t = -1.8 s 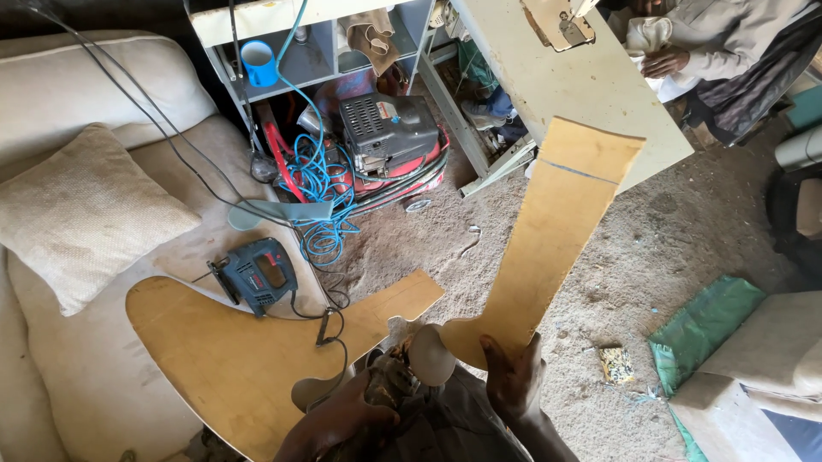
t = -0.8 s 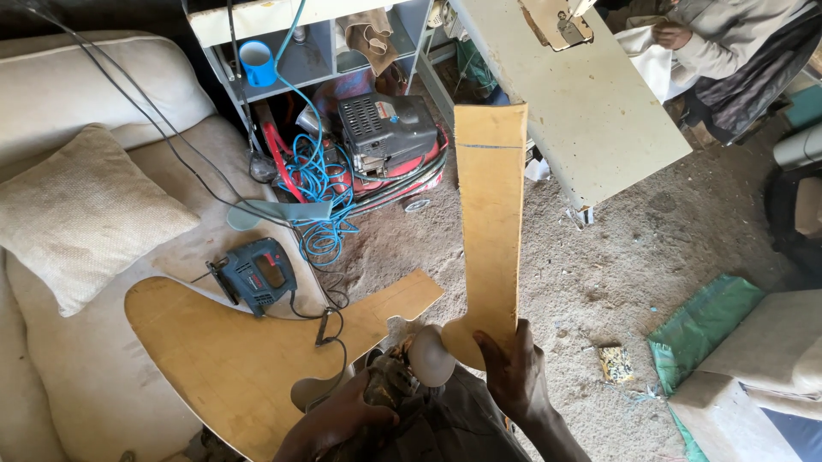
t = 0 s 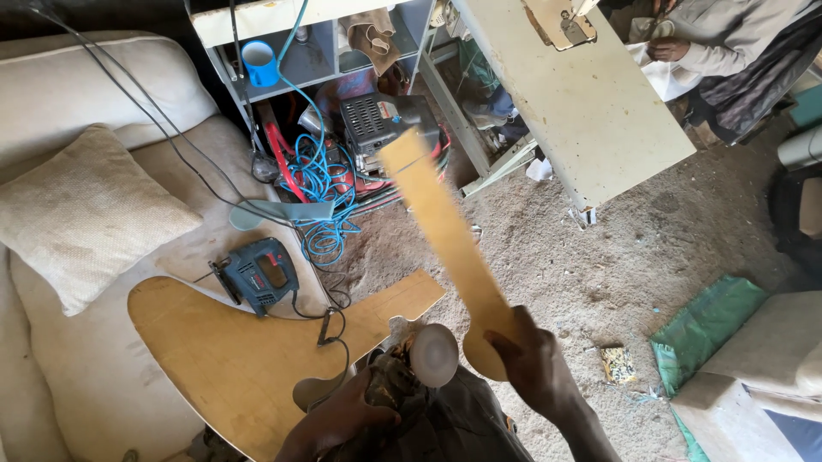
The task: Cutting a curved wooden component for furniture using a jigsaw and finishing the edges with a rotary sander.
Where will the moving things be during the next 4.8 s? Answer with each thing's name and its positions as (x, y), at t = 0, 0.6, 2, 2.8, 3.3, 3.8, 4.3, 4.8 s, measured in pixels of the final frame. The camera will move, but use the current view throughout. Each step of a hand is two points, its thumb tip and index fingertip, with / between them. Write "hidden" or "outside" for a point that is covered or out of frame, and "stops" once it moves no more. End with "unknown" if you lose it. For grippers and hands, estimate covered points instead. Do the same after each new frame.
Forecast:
long plywood piece with a rounded end: (460, 261) (542, 260) (468, 255) (559, 269) (617, 235) (441, 246) (414, 255) (415, 258)
right hand: (488, 334)/(506, 331) (522, 307)/(519, 288) (473, 341)/(497, 340) (554, 314)/(544, 300) (537, 347)/(537, 310) (482, 333)/(498, 341) (467, 337)/(481, 339) (470, 342)/(484, 337)

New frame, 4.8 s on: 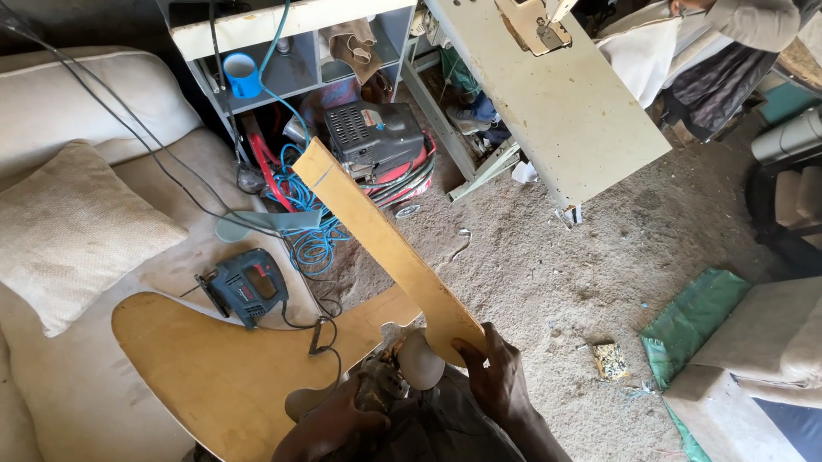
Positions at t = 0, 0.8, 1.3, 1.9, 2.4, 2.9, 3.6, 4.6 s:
long plywood piece with a rounded end: (401, 264) (493, 248) (510, 245) (457, 217) (459, 223) (534, 255) (505, 293) (463, 298)
angle grinder with sanding disc: (392, 373) (384, 371) (373, 369) (360, 367) (363, 368) (358, 363) (330, 365) (316, 371)
right hand: (459, 345)/(473, 340) (507, 330)/(498, 307) (529, 320)/(514, 297) (459, 323)/(474, 311) (466, 325)/(471, 300) (593, 310)/(577, 312) (564, 320)/(556, 319) (526, 312)/(530, 325)

